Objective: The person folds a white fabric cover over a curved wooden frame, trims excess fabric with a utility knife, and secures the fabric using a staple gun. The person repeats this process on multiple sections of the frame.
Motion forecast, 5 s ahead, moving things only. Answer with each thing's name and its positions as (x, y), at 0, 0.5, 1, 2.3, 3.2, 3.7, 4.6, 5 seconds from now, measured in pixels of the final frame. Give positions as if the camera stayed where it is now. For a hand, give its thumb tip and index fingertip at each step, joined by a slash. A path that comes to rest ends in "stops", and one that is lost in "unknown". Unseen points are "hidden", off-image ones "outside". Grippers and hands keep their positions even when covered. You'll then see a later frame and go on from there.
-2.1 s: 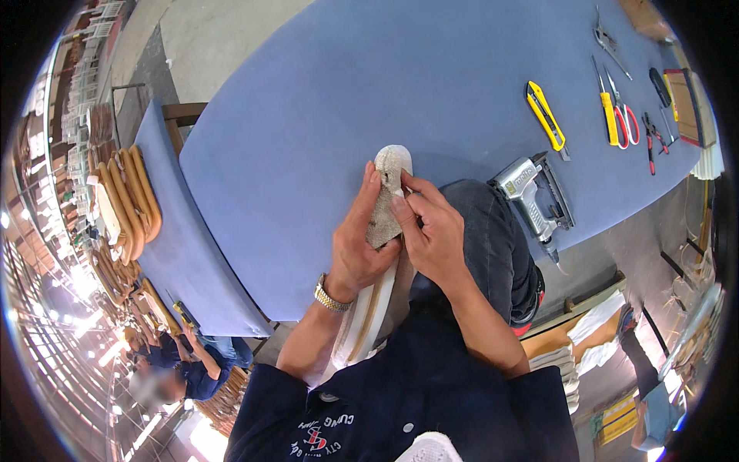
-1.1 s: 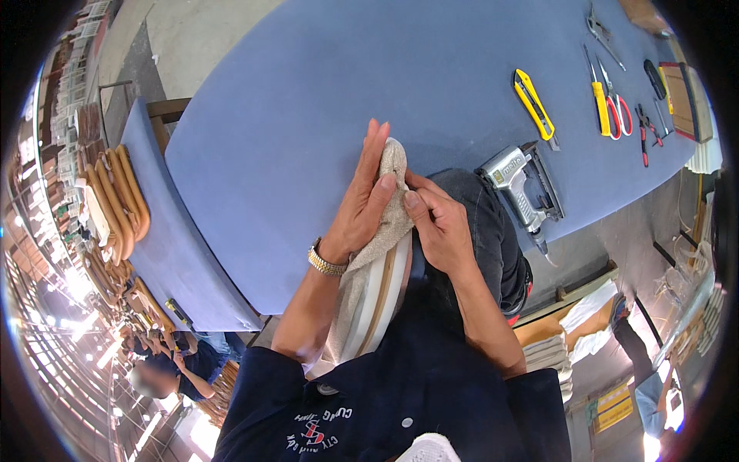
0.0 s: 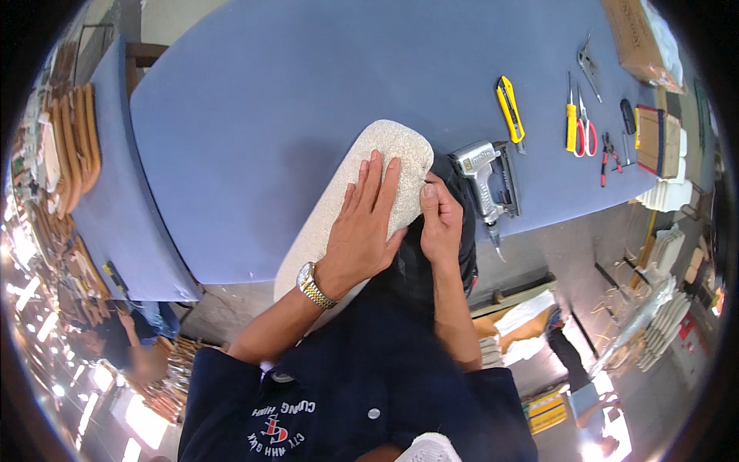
silver pneumatic staple gun: (485, 181) (485, 181) (485, 181) (485, 181) (485, 181) (485, 181) (484, 161) (469, 172)
left hand: (399, 232)/(391, 161) (401, 234)/(427, 192) (380, 199)/(397, 131) (380, 207)/(392, 134) (370, 200)/(389, 134) (374, 200)/(394, 134) (356, 186)/(376, 119) (360, 190)/(377, 123)
right hand: (427, 187)/(415, 179) (440, 174)/(436, 188) (407, 140)/(410, 152) (403, 154)/(413, 161) (395, 148)/(408, 153) (399, 146)/(411, 154) (481, 178)/(502, 156) (452, 193)/(464, 161)

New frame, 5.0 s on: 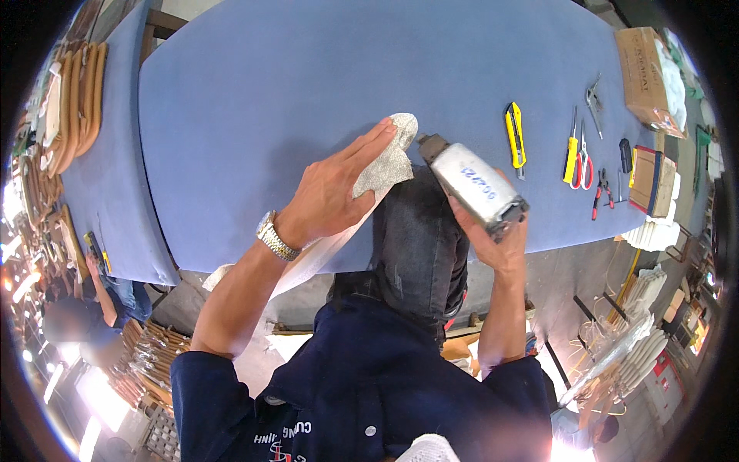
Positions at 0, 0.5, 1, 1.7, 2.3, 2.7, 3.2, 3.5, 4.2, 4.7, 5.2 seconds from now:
fabric-covered padded wooden frame: (341, 225) (343, 223) (344, 217) (332, 210) (332, 204) (332, 205) (329, 214) (331, 220) (296, 220) (213, 221) (202, 266)
silver pneumatic staple gun: (473, 187) (448, 182) (455, 182) (438, 176) (435, 169) (434, 166) (447, 164) (449, 162) (491, 191) (481, 229) (481, 229)
left hand: (362, 192)/(391, 128) (361, 195)/(392, 128) (361, 195)/(390, 127) (350, 190)/(378, 122) (349, 185)/(376, 116) (348, 184)/(373, 113) (355, 190)/(369, 108) (360, 189)/(375, 111) (299, 186)/(286, 107) (227, 277)/(148, 217) (145, 313)/(125, 285)
right hand: (454, 206)/(469, 177) (436, 202)/(445, 173) (445, 208)/(455, 173) (427, 201)/(438, 163) (424, 192)/(433, 157) (423, 189)/(431, 152) (432, 191)/(436, 160) (432, 188)/(438, 164) (479, 207)/(494, 192) (260, 226)/(265, 167) (273, 290)/(268, 263)

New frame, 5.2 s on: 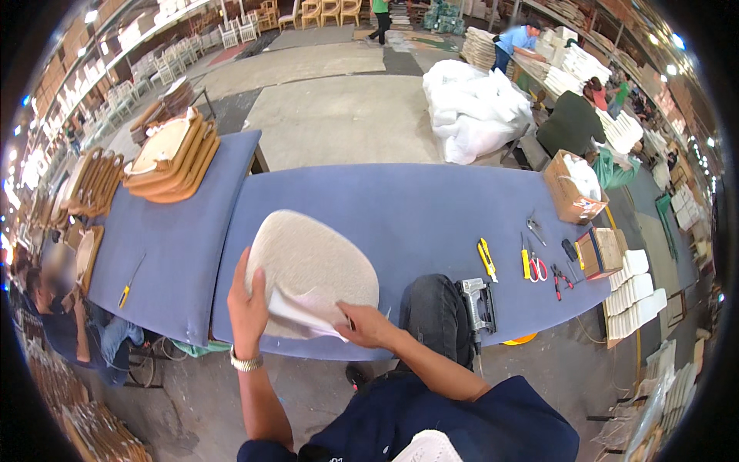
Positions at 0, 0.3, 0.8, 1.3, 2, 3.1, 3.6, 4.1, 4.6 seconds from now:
fabric-covered padded wooden frame: (312, 275) (303, 317) (347, 340) (362, 296) (402, 287) (394, 294) (388, 291) (378, 285) (368, 275)
left hand: (261, 271)/(249, 253) (234, 336)/(237, 331) (308, 394)/(322, 384) (334, 353)/(342, 343) (369, 335)/(383, 332) (369, 328)/(390, 333) (366, 323)/(390, 324) (340, 322)/(367, 316) (351, 328)/(332, 307)
right hand: (338, 329)/(338, 311) (356, 350)/(363, 344) (375, 334)/(382, 337) (375, 316)/(378, 331) (394, 315)/(398, 324) (399, 319)/(403, 331) (395, 304)/(403, 320) (365, 305)/(378, 321) (352, 297)/(360, 313)

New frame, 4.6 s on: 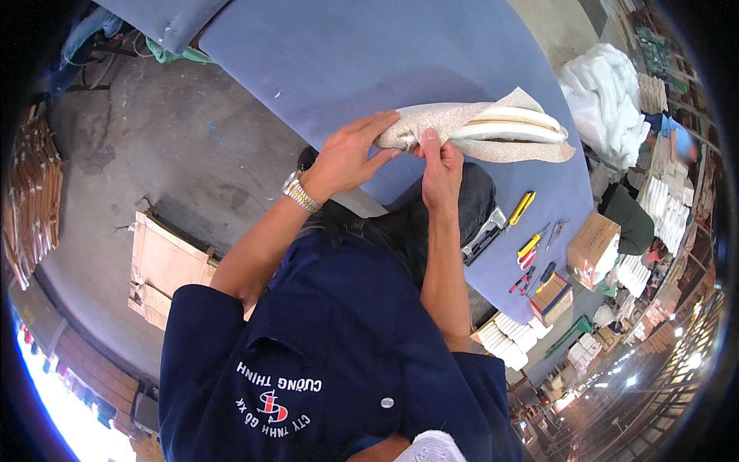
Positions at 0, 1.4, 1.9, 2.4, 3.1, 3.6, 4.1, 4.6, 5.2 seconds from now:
silver pneumatic staple gun: (486, 233) (486, 233) (498, 239) (492, 225) (449, 214) (437, 200) (425, 200) (417, 186) (418, 178)
left hand: (393, 155)/(396, 113) (391, 131)/(386, 104) (376, 132)/(374, 108) (386, 139)/(381, 111) (401, 167)/(400, 129) (395, 170)/(406, 126) (389, 172)/(402, 125) (383, 167)/(405, 120) (387, 158)/(401, 115)
right hand: (431, 129)/(418, 150) (396, 140)/(387, 132) (476, 216)/(481, 217) (475, 227)/(489, 229) (416, 227)/(425, 214) (410, 213)/(418, 201) (404, 217)/(413, 194) (395, 203)/(409, 178) (397, 192)/(415, 172)

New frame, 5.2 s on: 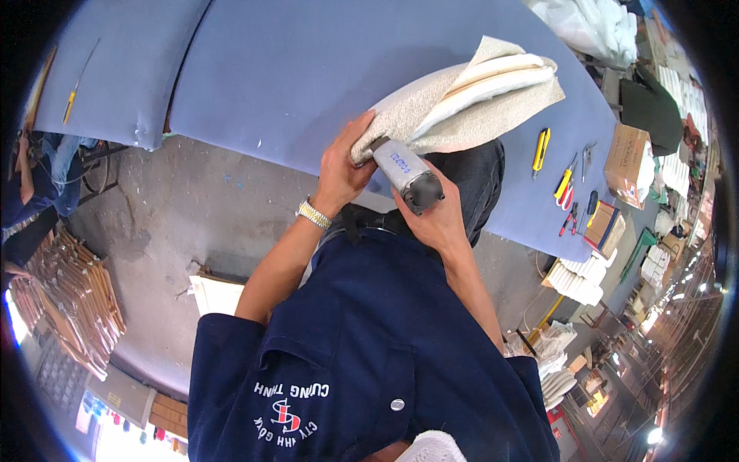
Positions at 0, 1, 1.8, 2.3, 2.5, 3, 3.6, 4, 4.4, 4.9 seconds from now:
fabric-covered padded wooden frame: (460, 102) (454, 116) (453, 128) (454, 128) (440, 149) (403, 189) (421, 178) (423, 176) (419, 175) (412, 176)
silver pneumatic staple gun: (406, 176) (512, 182) stops
left hand: (379, 159)/(372, 114) (368, 179)/(366, 135) (370, 197)/(381, 157) (369, 190)/(380, 149) (326, 214)/(331, 169) (318, 272)/(320, 211) (417, 205)/(450, 156) (411, 204)/(453, 166) (416, 208)/(445, 156) (417, 208)/(449, 161)
right hand: (394, 193)/(405, 167) (526, 85)/(521, 87) (524, 111)/(524, 123) (528, 113)/(514, 118) (516, 128)/(506, 145) (457, 194)/(455, 209) (462, 186)/(454, 197) (460, 190)/(456, 201) (459, 189)/(464, 192) (463, 186)/(478, 168)

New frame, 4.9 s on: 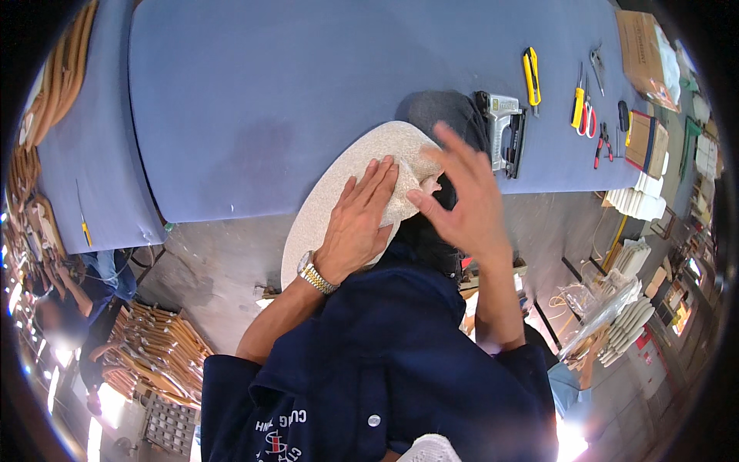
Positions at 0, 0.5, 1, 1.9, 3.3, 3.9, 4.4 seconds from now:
fabric-covered padded wooden frame: (352, 203) (353, 206) (358, 201) (370, 193) stops
silver pneumatic staple gun: (503, 133) (503, 133) (503, 133) (503, 133) (503, 133) (494, 125) (536, 176)
left hand: (383, 222)/(394, 163) (385, 224)/(399, 166) (380, 225)/(406, 166) (377, 225)/(412, 176) (403, 170)/(392, 125) (401, 165)/(387, 120) (412, 172)/(396, 127)
right hand: (409, 195)/(425, 161) (406, 210)/(414, 159) (417, 204)/(434, 194) (420, 197)/(425, 210) (403, 167)/(392, 166) (469, 130)/(497, 114) (514, 178)/(522, 170)

